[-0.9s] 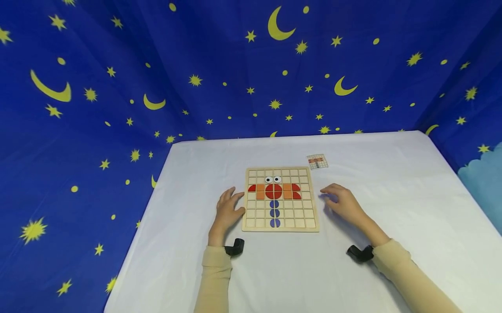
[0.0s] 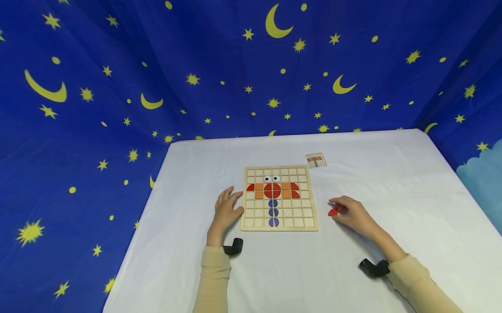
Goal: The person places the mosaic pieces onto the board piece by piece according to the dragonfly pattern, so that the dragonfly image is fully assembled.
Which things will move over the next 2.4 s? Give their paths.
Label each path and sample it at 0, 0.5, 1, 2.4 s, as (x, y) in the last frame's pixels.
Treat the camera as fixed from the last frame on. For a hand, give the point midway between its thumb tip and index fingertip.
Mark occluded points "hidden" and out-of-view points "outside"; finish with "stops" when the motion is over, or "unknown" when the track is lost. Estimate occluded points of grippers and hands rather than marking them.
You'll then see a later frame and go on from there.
red quarter-circle mosaic piece: (333, 211) (323, 207) (285, 198) (252, 195)
right hand: (329, 210) (320, 207) (281, 199) (247, 198)

